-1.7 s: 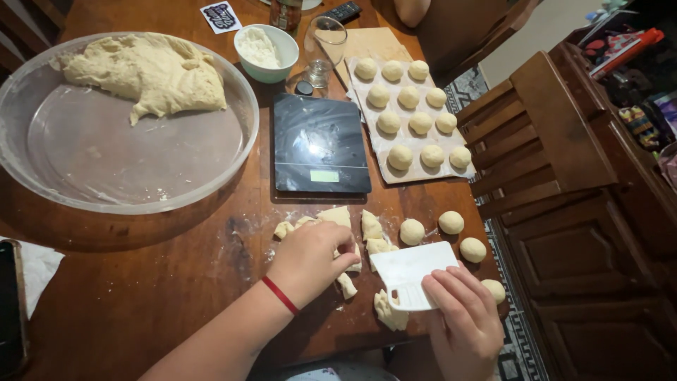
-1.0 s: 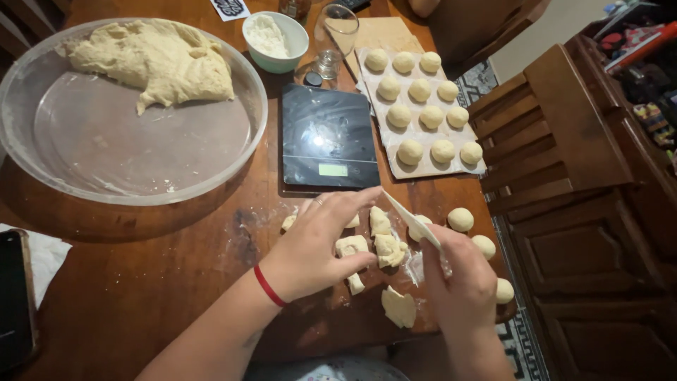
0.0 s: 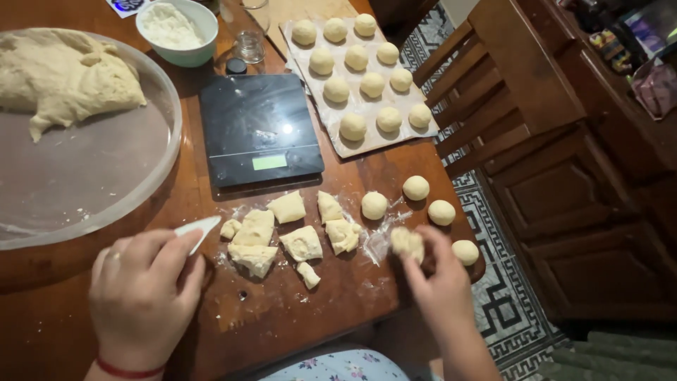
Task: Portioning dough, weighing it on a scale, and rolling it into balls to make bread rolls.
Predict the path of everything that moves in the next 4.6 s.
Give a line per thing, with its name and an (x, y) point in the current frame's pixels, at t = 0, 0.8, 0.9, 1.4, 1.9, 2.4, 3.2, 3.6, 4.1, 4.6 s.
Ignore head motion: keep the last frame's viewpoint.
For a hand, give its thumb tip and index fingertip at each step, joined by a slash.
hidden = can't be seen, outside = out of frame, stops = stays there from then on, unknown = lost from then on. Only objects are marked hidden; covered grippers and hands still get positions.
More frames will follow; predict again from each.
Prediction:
white plastic dough scraper: (198, 231) (157, 268) stops
rounded dough portion: (407, 244) (366, 270) (357, 269) (332, 242) (325, 220) (324, 233) (323, 238) (330, 234) (330, 231) (324, 236)
left hand: (190, 248)/(196, 232) (365, 296)/(355, 246) (359, 285)/(358, 257) (332, 247)/(326, 235) (310, 222)/(295, 204) (338, 259)/(330, 219) (331, 239)/(331, 224) (338, 244)/(326, 221) (344, 252)/(332, 214) (338, 245)/(337, 225)
right hand: (404, 259)/(416, 231) (381, 258)/(375, 252) (379, 254)/(367, 254) (344, 249)/(340, 235) (332, 244)/(339, 222) (329, 260)/(333, 239) (324, 252)/(341, 232) (340, 248)/(340, 228) (336, 254)/(338, 241) (336, 255)/(341, 234)

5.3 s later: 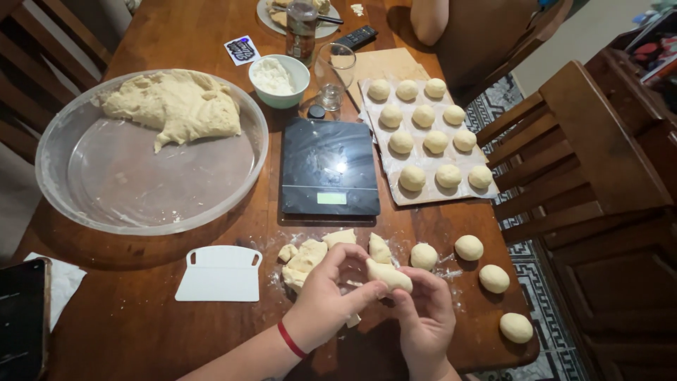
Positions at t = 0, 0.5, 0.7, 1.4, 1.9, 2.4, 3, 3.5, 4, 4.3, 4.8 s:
rounded dough portion: (388, 276) (376, 273) (366, 279) (368, 289) (365, 291) (350, 271) (357, 281) (402, 322) (418, 306) (430, 312) (427, 322)
left hand: (383, 287)/(371, 261) (386, 292)/(381, 260) (372, 276)/(382, 266) (370, 271)/(387, 277) (367, 268)/(384, 279) (367, 267)/(368, 276) (362, 296)/(374, 227) (367, 317)/(390, 251) (371, 293)/(383, 245) (367, 288)/(382, 248) (368, 287)/(385, 256)
right hand: (398, 293)/(407, 275) (385, 297)/(392, 282) (373, 309)/(396, 282) (380, 308)/(386, 283) (375, 307)/(381, 285) (377, 304)/(390, 278) (377, 303)/(363, 280) (411, 333)/(413, 305) (417, 313)/(417, 282) (434, 327)/(433, 300) (433, 342)/(423, 314)

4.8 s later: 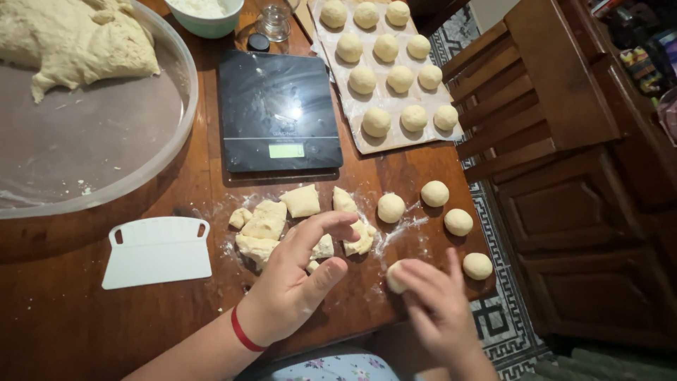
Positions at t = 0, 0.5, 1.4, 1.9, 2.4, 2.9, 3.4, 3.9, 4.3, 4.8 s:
rounded dough portion: (398, 277) (404, 284) (406, 279) (402, 280) (410, 297) (408, 292) (429, 259) stops
lumpy dough piece: (360, 238) (360, 238) (360, 238) (360, 238) (360, 238) (360, 238) (360, 238) (352, 241) (385, 235) (357, 286)
left hand: (339, 263)/(355, 219) (342, 265)/(360, 229) (345, 269)/(363, 237) (351, 265)/(364, 239) (355, 267)/(368, 241) (353, 264)/(366, 240) (329, 241)/(345, 213) (284, 217)/(312, 192) (282, 215)/(314, 192) (269, 213)/(305, 190)
right hand: (404, 296)/(394, 270) (413, 305)/(397, 282) (406, 286)/(399, 257) (384, 290)/(394, 253) (413, 325)/(429, 280) (403, 303)/(405, 271) (362, 258)/(360, 228) (359, 265)/(367, 238) (393, 253)/(395, 236) (362, 281)/(371, 255)

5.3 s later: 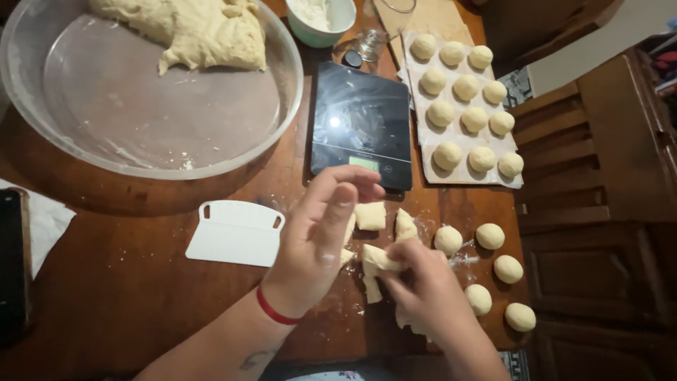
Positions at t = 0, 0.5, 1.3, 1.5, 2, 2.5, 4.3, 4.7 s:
thick dough wedge: (381, 259) (392, 259) (373, 120) stops
small dough strip: (372, 288) (372, 288) (372, 288) (372, 288) (377, 291) (413, 259) hidden hidden
left hand: (347, 196)/(377, 180) (335, 197)/(372, 186) (283, 164)/(316, 168) (288, 167)/(321, 173) (298, 173)/(328, 178) (412, 248)/(415, 231) unknown
right hand: (384, 276)/(388, 262) (400, 268)/(399, 250) (400, 130)/(398, 118) (415, 209)/(405, 199) (377, 300)/(373, 278) (419, 270)/(419, 259) (385, 112)/(395, 105) (397, 111)/(388, 102)

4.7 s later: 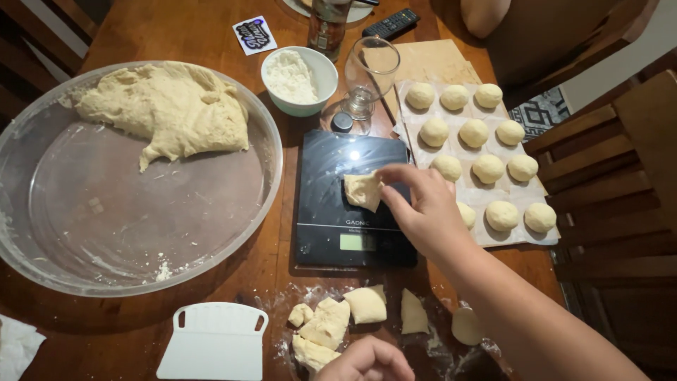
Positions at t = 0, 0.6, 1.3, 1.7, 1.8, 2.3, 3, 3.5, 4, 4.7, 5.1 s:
tiny dough scrap: (379, 180) (374, 156) (374, 156) (374, 156) (374, 156) (374, 156) (373, 151) (372, 154) hidden hidden hidden
right hand: (384, 189)/(375, 176) (411, 307)/(399, 299) outside/(409, 380) (430, 336)/(443, 350) (428, 298)/(433, 300) (373, 184)/(372, 182) (376, 148)/(379, 143) (380, 163)/(380, 152) (399, 193)/(386, 178) (425, 214)/(419, 199) (372, 208)/(365, 187)

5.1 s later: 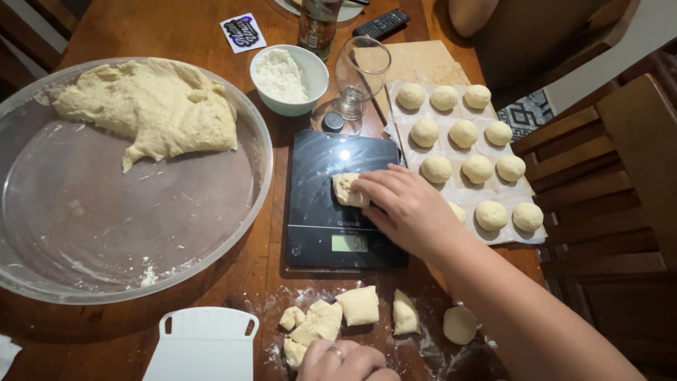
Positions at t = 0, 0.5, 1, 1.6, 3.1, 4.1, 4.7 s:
thick dough wedge: (349, 189) (367, 264) (386, 363) (405, 380) outside (304, 305) (313, 311)
square dough piece: (359, 306) (359, 306) (359, 306) (359, 306) (359, 306) (360, 304) (348, 184)
left hand: outside (373, 357)/(332, 281) (391, 374)/(392, 369) outside/(417, 364) outside/(421, 371) (293, 308)/(306, 284) (302, 311)/(319, 291)
right hand: (363, 206)/(356, 185) (386, 261)/(379, 259) outside/(411, 347) outside outside (366, 339)/(358, 293) (338, 208)/(351, 197)

